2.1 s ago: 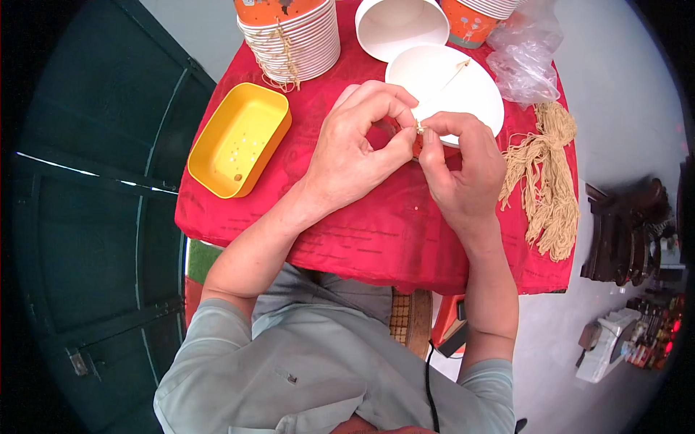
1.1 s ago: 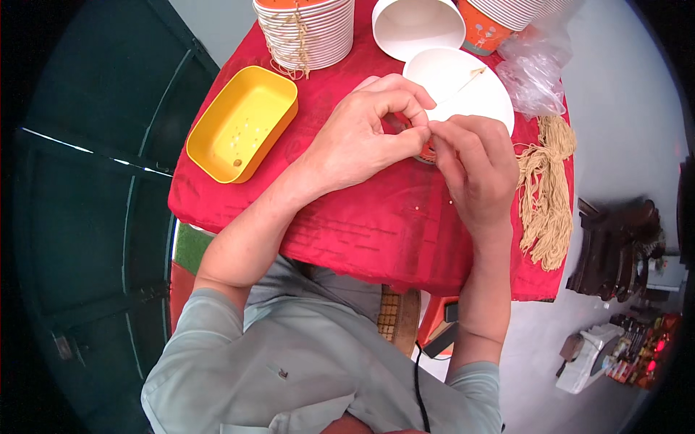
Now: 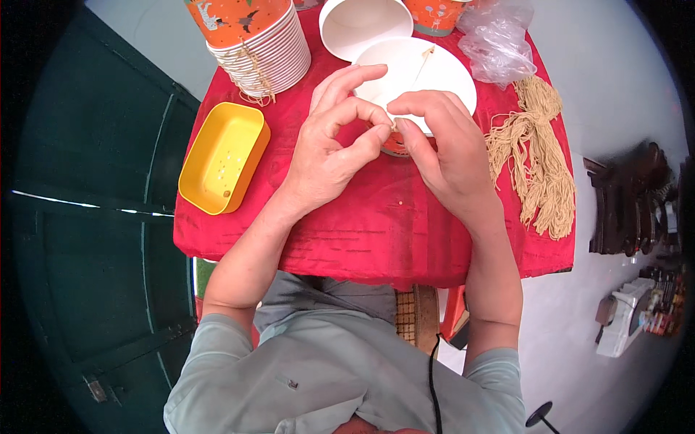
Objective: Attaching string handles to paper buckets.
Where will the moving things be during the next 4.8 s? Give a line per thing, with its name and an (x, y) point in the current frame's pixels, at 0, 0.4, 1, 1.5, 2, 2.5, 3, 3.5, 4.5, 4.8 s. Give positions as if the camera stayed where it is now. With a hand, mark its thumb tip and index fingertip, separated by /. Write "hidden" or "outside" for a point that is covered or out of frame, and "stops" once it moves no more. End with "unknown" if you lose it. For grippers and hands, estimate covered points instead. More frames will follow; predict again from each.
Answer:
orange paper bucket: (414, 89) (414, 89) (414, 89) (414, 89) (414, 89) (374, 119) (369, 122) (369, 121) (422, 156) (414, 163)
tan string: (394, 124) (388, 121) (396, 118) (389, 109) (383, 119) (319, 130) (350, 167) stops
left hand: (383, 135)/(381, 129) (381, 126)/(382, 127) (382, 124)/(382, 122) (372, 110)/(367, 108) (361, 115)/(362, 109) (306, 102)/(306, 111) (310, 78)/(318, 74) (307, 87)/(302, 65) (385, 138)/(388, 94) (374, 131)/(387, 94)
right hand: (403, 130)/(401, 114) (407, 135)/(411, 120) (404, 130)/(406, 120) (406, 140)/(409, 137) (386, 138)/(403, 118) (394, 156)/(404, 155) (378, 158)/(389, 158) (393, 139)/(394, 130) (443, 101)/(448, 90) (452, 89)/(446, 113)

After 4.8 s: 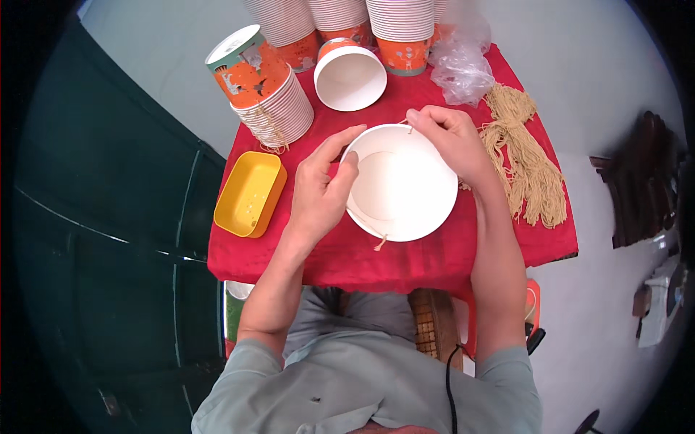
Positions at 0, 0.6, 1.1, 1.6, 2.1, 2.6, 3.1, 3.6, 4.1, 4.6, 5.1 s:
orange paper bucket: (399, 182) (384, 165) (381, 166) (322, 137) (342, 149) (323, 150) (319, 149) (293, 79) (232, 33) (242, 59) (256, 68)
tan string: (381, 239) (381, 239) (359, 208) (294, 200) (244, 195) (220, 192) (217, 191) (225, 165) (213, 86) (218, 106) hidden
left hand: (355, 158)/(361, 130) (339, 141)/(340, 128) (362, 208)/(360, 199) (256, 136)/(261, 132) (283, 132)/(292, 127) (269, 130)/(284, 119) (275, 128)/(291, 119) (231, 83)/(256, 69) (197, 52)/(209, 49) (214, 76)/(230, 69) (231, 85)/(238, 77)
right hand: (409, 115)/(412, 136) (403, 119)/(396, 112) (405, 118)/(396, 113) (378, 165)/(391, 90) (356, 210)/(369, 120) (319, 210)/(321, 104) (303, 209)/(299, 107) (275, 113)/(312, 0) (195, 24)/outside (199, 54)/(223, 25) (222, 60)/(255, 25)

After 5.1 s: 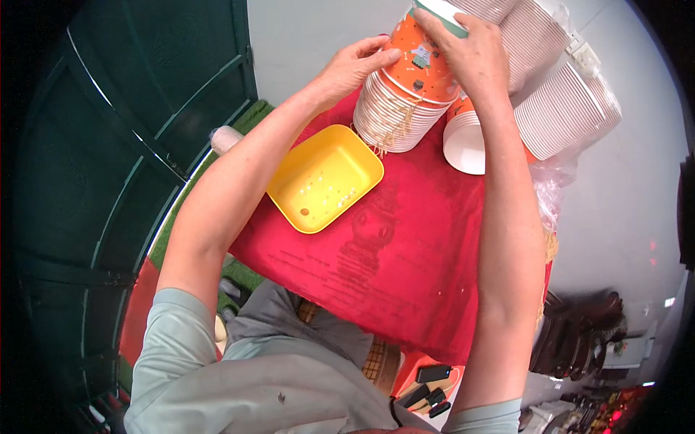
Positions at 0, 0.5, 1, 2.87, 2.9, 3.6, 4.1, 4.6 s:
orange paper bucket: (467, 145) (467, 145) (467, 145) (492, 155) (496, 156) (490, 177) (483, 212) (458, 218)
left hand: (398, 51)/(390, 40) (384, 53)/(379, 43) (360, 62)/(355, 52) (461, 170)/(458, 147) (462, 170)/(460, 149) (468, 168)/(464, 139) (471, 170)/(476, 160) (463, 171)/(466, 165)
right hand: (418, 21)/(462, 22) (410, 20)/(446, 21) (476, 70)/(502, 63) (521, 164)/(525, 169) (523, 165)/(526, 171) (518, 174)/(516, 168) (533, 232)/(528, 199) (516, 224)/(496, 206)

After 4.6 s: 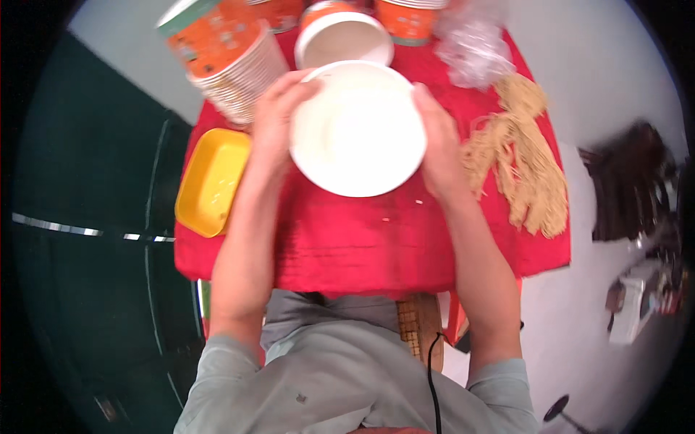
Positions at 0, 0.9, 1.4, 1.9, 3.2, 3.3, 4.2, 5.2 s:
orange paper bucket: (357, 128) (339, 142) (338, 154) (328, 156) stops
tan string: hidden hidden hidden (392, 120) (437, 118) (426, 129) (428, 161) (403, 185)
left hand: (311, 84)/(318, 76) (321, 124)/(342, 97) (345, 172)/(353, 108) (315, 108)/(327, 79) (319, 206)/(322, 206) (343, 254)/(348, 251) (434, 185)/(446, 174) (370, 267)/(381, 269)
right hand: (416, 89)/(387, 87) (436, 79)/(433, 77) (472, 120)/(478, 122) (414, 105)/(411, 105) (472, 77)/(466, 83) (449, 91)/(450, 98) (441, 136)/(438, 146) (432, 101)/(433, 108)

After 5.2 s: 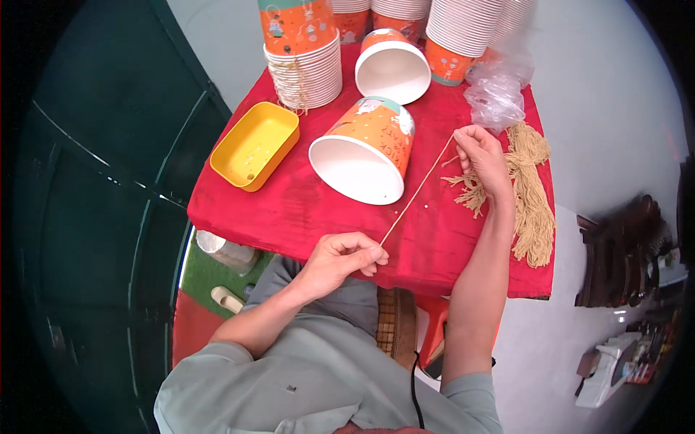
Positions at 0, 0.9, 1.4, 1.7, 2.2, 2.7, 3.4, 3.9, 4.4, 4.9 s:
orange paper bucket: (364, 150) (364, 150) (364, 150) (364, 150) (364, 150) (364, 150) (364, 150) (359, 143) (349, 119) (368, 115)
tan string: (419, 189) (417, 195) (417, 198) (419, 206) (422, 208) (419, 209) (421, 210) (428, 209) (416, 180) (395, 148)
left hand: (375, 249)/(383, 256) (362, 233)/(363, 234) (369, 245)/(367, 247) (368, 250)/(365, 250) (372, 251)/(369, 252) (372, 249)/(372, 250) (370, 245)/(369, 246) (385, 195)/(379, 163) (380, 164)/(373, 155) (370, 162)/(375, 151)
right hand: (457, 130)/(456, 137) (471, 151)/(476, 152) (377, 252)/(374, 235) (386, 250)/(388, 242) (383, 254)/(384, 247) (386, 251)/(388, 247) (393, 246)/(394, 247) (440, 165)/(435, 169) (414, 144)/(405, 145) (403, 152)/(407, 150)

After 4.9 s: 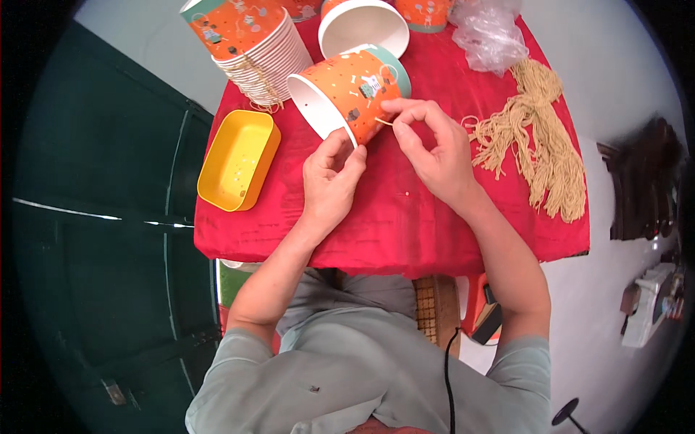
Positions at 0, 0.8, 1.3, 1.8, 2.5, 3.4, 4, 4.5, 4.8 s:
tan string: (389, 124) (377, 136) (378, 137) (379, 137) (381, 134) (385, 157) (376, 151) (390, 156) (395, 163)
left hand: (365, 146)/(367, 132) (363, 149)/(353, 114) (367, 152)/(354, 114) (371, 153)/(359, 116) (374, 156)/(363, 118) (370, 159)/(371, 152) (368, 158)/(373, 156) (374, 157)/(379, 152) (370, 154)/(373, 149)
right hand: (399, 127)/(403, 123) (390, 139)/(399, 135) (393, 140)/(402, 136) (395, 138)/(402, 135) (393, 139)/(402, 136) (391, 155)/(396, 152) (385, 158)/(386, 148) (391, 152)/(396, 150) (393, 148)/(397, 151)

